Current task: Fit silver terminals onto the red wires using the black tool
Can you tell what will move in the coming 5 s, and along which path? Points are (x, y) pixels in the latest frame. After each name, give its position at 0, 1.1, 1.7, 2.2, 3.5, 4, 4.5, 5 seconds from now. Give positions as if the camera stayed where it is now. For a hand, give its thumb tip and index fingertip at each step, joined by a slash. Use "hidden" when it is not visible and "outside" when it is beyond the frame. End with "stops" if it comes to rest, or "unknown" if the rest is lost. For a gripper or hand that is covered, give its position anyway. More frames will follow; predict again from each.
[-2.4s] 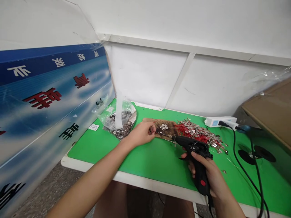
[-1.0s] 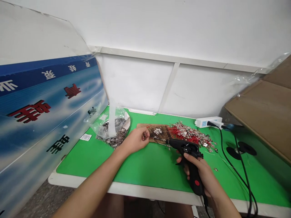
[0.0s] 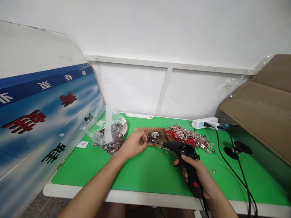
black soldering gun: (188, 159) (201, 162) (205, 164) hidden (204, 161) stops
left hand: (145, 143)/(146, 142) (145, 144)/(147, 142) (146, 145)/(147, 143) (162, 142)/(163, 141) (153, 132)/(153, 132) (152, 139)/(153, 138) (150, 141)/(155, 138) (150, 145)/(152, 143)
right hand: (181, 154)/(174, 158) (201, 156)/(189, 151) (206, 157)/(193, 151) unknown

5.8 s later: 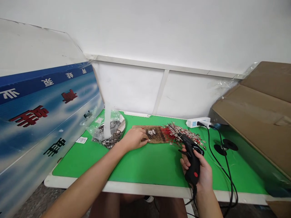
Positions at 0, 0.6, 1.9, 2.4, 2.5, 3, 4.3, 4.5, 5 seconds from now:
left hand: (148, 141)/(145, 142) (150, 140)/(147, 140) (149, 136)/(146, 136) (149, 136)/(148, 136) (149, 136)/(148, 136) (150, 129)/(148, 130) (150, 137)/(151, 137) (149, 138)/(151, 138) (140, 129)/(139, 129)

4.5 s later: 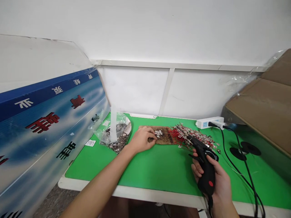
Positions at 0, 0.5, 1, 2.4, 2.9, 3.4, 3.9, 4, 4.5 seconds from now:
black soldering gun: (206, 162) (205, 162) (204, 162) (190, 159) stops
left hand: (156, 141)/(157, 140) (147, 131)/(145, 131) (146, 130)/(145, 130) (146, 143)/(145, 143) stops
right hand: (206, 156)/(195, 150) (206, 156)/(194, 152) (205, 156)/(193, 152) (183, 155)/(178, 159) (185, 156)/(178, 157) stops

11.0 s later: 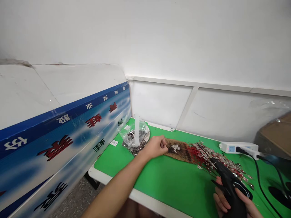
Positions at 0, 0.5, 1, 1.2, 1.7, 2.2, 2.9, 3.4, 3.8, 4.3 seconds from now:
left hand: (164, 149)/(165, 147) (167, 146)/(167, 142) (166, 147)/(169, 145) (165, 147)/(169, 147) (169, 150)/(172, 149) (169, 149)/(171, 148) (163, 143)/(161, 144) (163, 142)/(160, 141) stops

